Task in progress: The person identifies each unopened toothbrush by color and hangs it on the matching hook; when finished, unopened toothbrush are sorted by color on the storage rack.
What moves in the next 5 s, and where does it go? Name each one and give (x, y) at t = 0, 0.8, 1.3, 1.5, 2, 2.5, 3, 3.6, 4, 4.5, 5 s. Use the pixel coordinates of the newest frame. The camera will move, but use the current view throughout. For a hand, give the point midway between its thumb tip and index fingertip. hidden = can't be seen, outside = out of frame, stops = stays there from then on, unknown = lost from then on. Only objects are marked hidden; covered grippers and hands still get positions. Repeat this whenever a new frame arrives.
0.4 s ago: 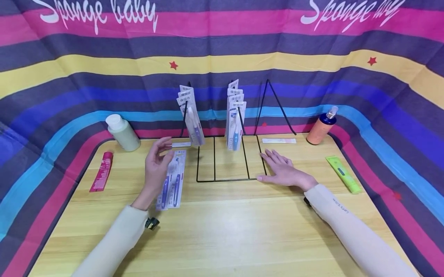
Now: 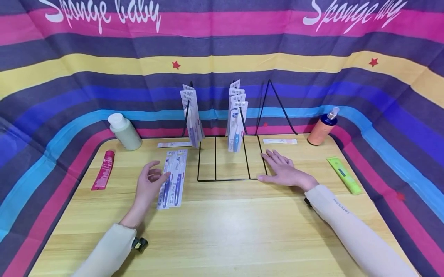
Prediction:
purple toothbrush in blister pack: (167, 180) (165, 182) (163, 177) (160, 169) (177, 167) (186, 155) (190, 134) (194, 128) stops
left hand: (160, 167) (163, 179) (161, 179) (160, 174) (176, 179) (184, 167) (188, 141) (171, 150) (171, 169) (173, 174) (172, 175)

